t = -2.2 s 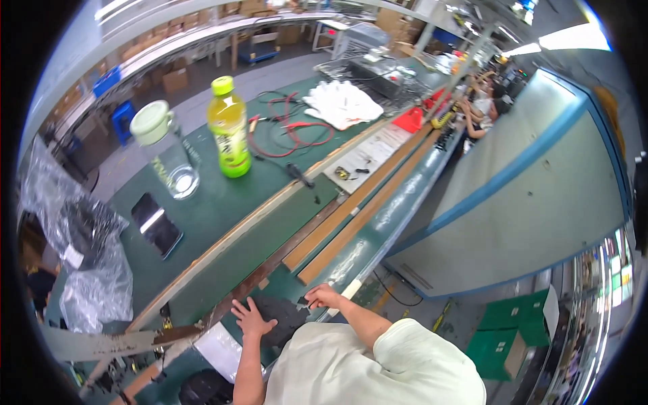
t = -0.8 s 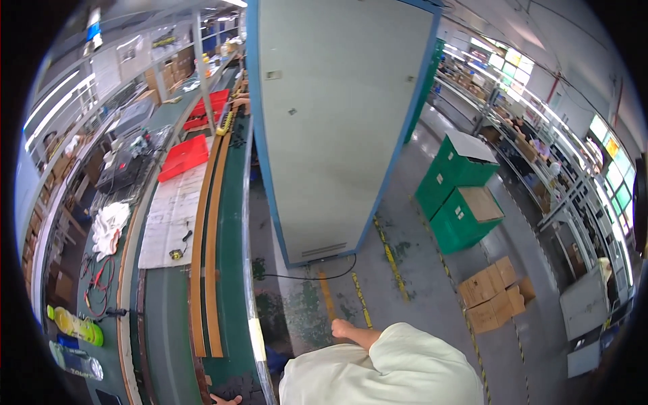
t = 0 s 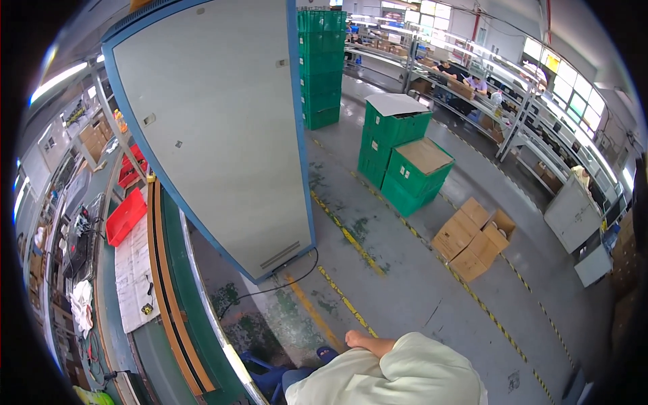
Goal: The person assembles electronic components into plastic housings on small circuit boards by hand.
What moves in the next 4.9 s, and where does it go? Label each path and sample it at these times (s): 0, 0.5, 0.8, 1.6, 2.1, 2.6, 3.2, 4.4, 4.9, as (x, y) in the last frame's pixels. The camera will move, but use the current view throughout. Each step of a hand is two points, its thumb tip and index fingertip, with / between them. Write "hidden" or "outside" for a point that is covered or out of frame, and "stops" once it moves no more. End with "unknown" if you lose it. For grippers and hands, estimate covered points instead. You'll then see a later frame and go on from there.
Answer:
right hand: (345, 342)/(344, 343) (340, 348)/(340, 348) (335, 348)/(334, 348) (323, 341)/(322, 340) (331, 342)/(331, 341) (320, 340)/(325, 343) (279, 366)/(278, 368) (283, 368)/(282, 365) unknown

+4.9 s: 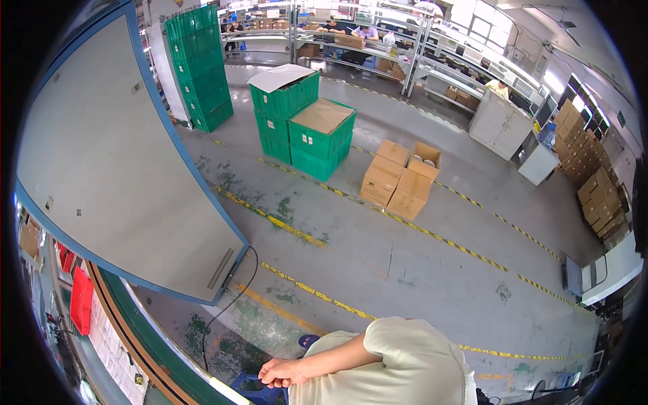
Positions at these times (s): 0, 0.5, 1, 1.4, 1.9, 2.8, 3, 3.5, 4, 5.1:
small black insulating sheet: hidden hidden hidden hidden hidden hidden hidden (264, 387) (239, 402) outside

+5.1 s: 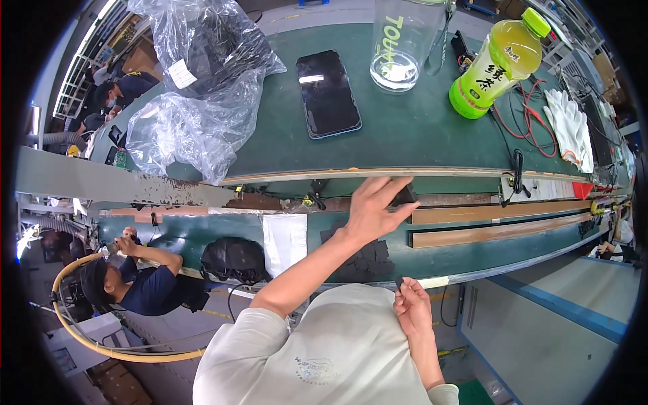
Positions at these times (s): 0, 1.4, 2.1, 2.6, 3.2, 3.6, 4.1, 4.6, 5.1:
black adapter housing with circuit board and cable: (403, 195) (413, 230) (422, 277) (400, 274) (413, 265) (418, 256) (455, 228) stops
black adapter housing with circuit board and cable: (314, 192) (314, 192) (314, 192) (314, 192) (314, 192) (314, 192) (337, 195) (359, 198) (381, 200)
small black insulating sheet: (400, 283) (430, 259) hidden hidden hidden hidden hidden hidden hidden
small black insulating sheet: hidden hidden hidden hidden hidden hidden hidden (386, 234) (403, 239)
left hand: (417, 202)/(410, 179) (398, 253)/(413, 216) (413, 271)/(421, 261) (395, 256)/(401, 247) (399, 270)/(404, 249) (411, 255)/(414, 246) (351, 176)/(337, 158) (374, 179)/(370, 171) (370, 210)/(373, 194)
right hand: (403, 286)/(404, 281) (437, 259)/(440, 257) (449, 258)/(446, 253) (400, 272)/(390, 276) (402, 261)/(414, 250) (414, 263)/(418, 248) (454, 231)/(461, 224) (380, 248)/(381, 241) (401, 239)/(402, 241)

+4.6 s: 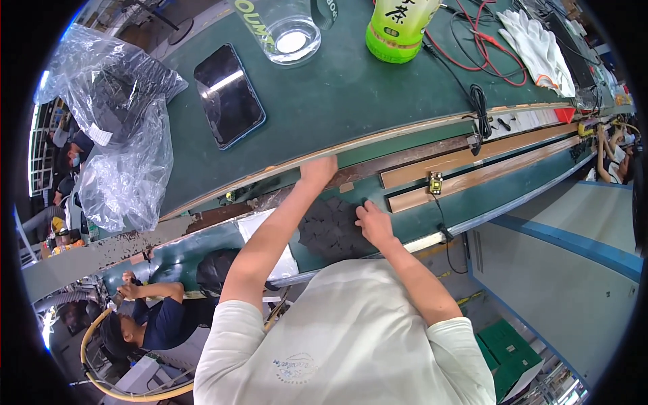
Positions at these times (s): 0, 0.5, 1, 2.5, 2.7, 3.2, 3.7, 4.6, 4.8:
black adapter housing with circuit board and cable: (325, 180) (341, 178) (372, 215) (379, 242) (386, 241) (402, 227) (421, 182) stops
black adapter housing with circuit board and cable: hidden hidden (259, 189) (259, 189) (259, 189) (259, 189) (270, 170) (271, 197) (303, 208)
small black insulating sheet: (362, 205) (378, 209) (369, 213) hidden hidden hidden hidden hidden hidden
left hand: (332, 153)/(327, 146) (332, 189)/(331, 171) (367, 218)/(370, 197) (363, 228)/(363, 214) (373, 243)/(374, 221) (387, 223)/(391, 216) (269, 157)/(260, 150) (266, 207)/(263, 187) (308, 214)/(305, 188)
right hand: (360, 220)/(359, 213) (375, 209)/(377, 211) (375, 208)/(377, 210) (368, 235)/(378, 227) (375, 230)/(387, 220) (403, 229)/(407, 211) (422, 189)/(429, 184) (354, 205)/(356, 201) (352, 208)/(348, 201)

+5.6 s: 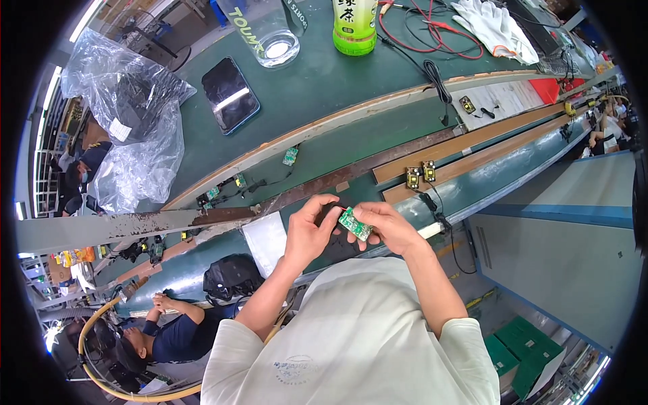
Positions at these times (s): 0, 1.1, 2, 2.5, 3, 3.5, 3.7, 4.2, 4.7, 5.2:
black adapter housing with circuit board and cable: (347, 220) (359, 212) (403, 182) (420, 174) stops
black adapter housing with circuit board and cable: (291, 155) (291, 155) hidden hidden (312, 163) (328, 185) (339, 185) (350, 189) (361, 202) (358, 208)
small black insulating sheet: hidden hidden hidden (369, 209) (368, 219) (367, 212) (354, 204) (355, 199) hidden hidden
left hand: (336, 211)/(336, 199) (349, 225)/(345, 201) (334, 156)/(319, 140) (335, 145)/(329, 138) (305, 172)/(306, 163) (326, 197)/(323, 180) (336, 199)/(334, 178) (351, 194)/(347, 182) (343, 199)/(339, 190) (342, 200)/(340, 189)
right hand: (355, 208)/(350, 224) (351, 213)/(360, 202) (403, 188)/(409, 184) (366, 225)/(369, 219) (369, 224)/(371, 220) (368, 209)/(368, 207) (359, 199)/(359, 200) (363, 193)/(365, 187) (357, 201)/(366, 195) (348, 207)/(358, 202)

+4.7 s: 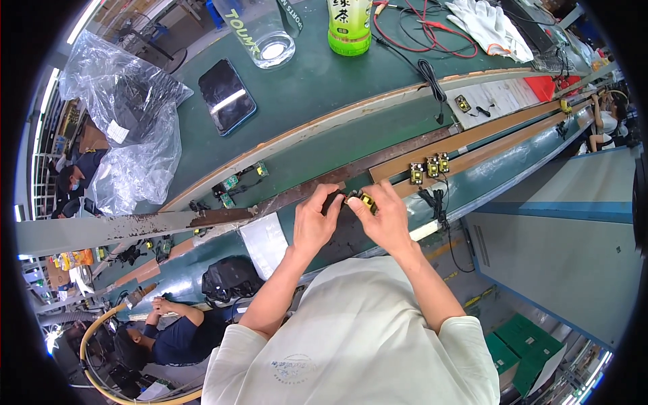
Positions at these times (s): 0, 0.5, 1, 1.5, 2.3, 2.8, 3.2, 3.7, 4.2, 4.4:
black adapter housing with circuit board and cable: (357, 201) (354, 207) (366, 204) (396, 186) (429, 170) stops
black adapter housing with circuit board and cable: hidden hidden hidden hidden hidden (239, 193) (319, 188) (352, 214) stops
small black insulating sheet: hidden hidden hidden hidden (363, 201) (362, 210) (333, 203) hidden hidden hidden
left hand: (340, 199)/(336, 190) (339, 200)/(337, 189) (362, 204)/(357, 192) (325, 189)/(319, 177) (241, 177)/(234, 173) (227, 192)/(227, 185) (315, 205)/(311, 178) (345, 214)/(348, 204) (334, 210)/(331, 198) (335, 213)/(332, 198)
right hand: (354, 200)/(362, 195) (344, 207)/(355, 201) (363, 217)/(371, 198) (394, 192)/(403, 178) (362, 213)/(364, 206) (363, 211)/(367, 209) (339, 198)/(339, 197) (368, 196)/(362, 199) (340, 218)/(347, 213) (341, 214)/(351, 206)

